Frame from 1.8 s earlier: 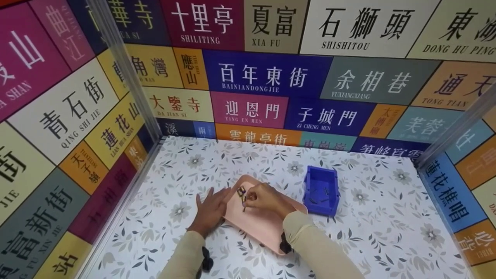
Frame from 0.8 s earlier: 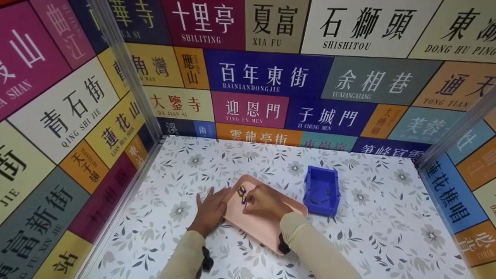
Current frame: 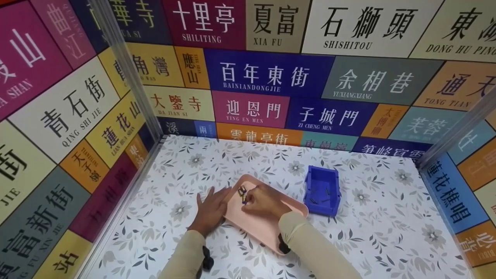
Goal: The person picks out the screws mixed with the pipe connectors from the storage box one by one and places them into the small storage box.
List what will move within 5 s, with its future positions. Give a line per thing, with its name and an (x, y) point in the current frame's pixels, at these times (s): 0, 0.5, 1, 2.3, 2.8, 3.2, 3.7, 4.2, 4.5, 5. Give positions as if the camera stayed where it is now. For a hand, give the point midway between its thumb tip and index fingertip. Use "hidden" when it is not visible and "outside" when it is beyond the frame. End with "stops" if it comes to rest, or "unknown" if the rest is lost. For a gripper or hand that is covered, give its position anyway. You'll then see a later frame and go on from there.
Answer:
small dark screw: (243, 206) (245, 206) (245, 206) (263, 194) (287, 185) (306, 183) (318, 181) (320, 181) (320, 181) hidden
right hand: (250, 202) (251, 200) (251, 200) (269, 189) (292, 182) (312, 180) (325, 177) stops

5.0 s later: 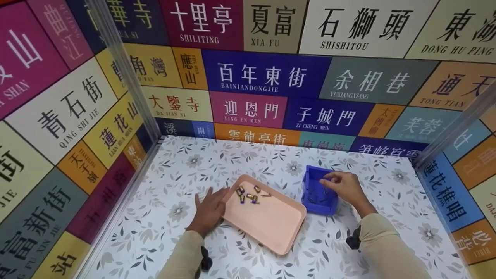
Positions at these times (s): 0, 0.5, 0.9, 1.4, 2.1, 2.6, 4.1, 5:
right hand: (326, 176) (322, 177) (302, 180) (277, 182) (266, 189) (270, 192) (264, 195) (267, 184)

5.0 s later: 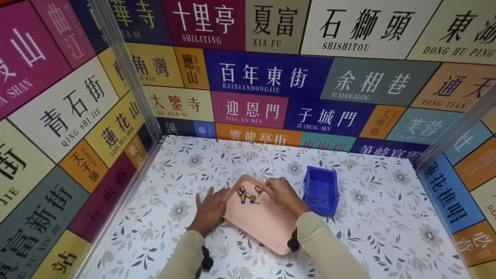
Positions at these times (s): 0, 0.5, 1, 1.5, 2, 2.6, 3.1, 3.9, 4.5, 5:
small brass-colored screw: (260, 194) (286, 185) (304, 180) (314, 178) hidden hidden hidden hidden hidden hidden
right hand: (268, 184) (292, 178) (311, 174) (321, 173) (324, 174) (322, 174) (309, 175) (272, 181) (264, 187) (265, 191)

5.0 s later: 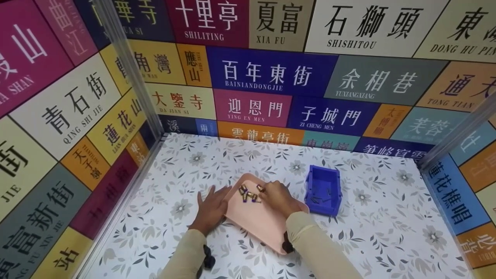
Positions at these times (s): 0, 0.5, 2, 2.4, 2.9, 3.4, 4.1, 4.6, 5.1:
small dark screw: hidden (260, 193) (265, 190) (277, 187) (299, 179) (314, 178) (321, 179) (322, 178) hidden
right hand: (267, 190) (267, 191) (273, 184) (283, 181) (304, 175) (322, 173) (329, 174) stops

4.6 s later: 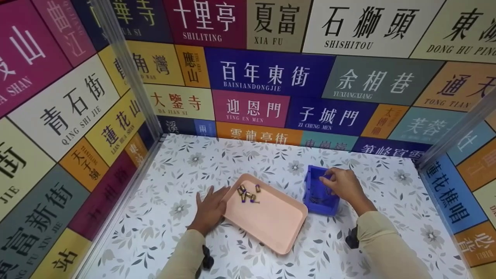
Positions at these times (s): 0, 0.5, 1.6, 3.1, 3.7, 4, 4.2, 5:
small dark screw: (255, 202) (255, 202) (255, 202) hidden (256, 204) (256, 204) (257, 203) (280, 184)
right hand: (327, 174) (327, 174) (269, 185) (262, 198) (261, 199) (263, 200) (264, 200) (287, 181)

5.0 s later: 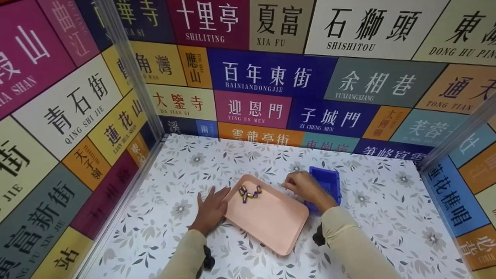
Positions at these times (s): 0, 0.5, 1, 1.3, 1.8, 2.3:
small dark screw: (281, 185) (309, 177) (322, 176) (325, 176) hidden hidden
right hand: (288, 182) (316, 175) (329, 172) stops

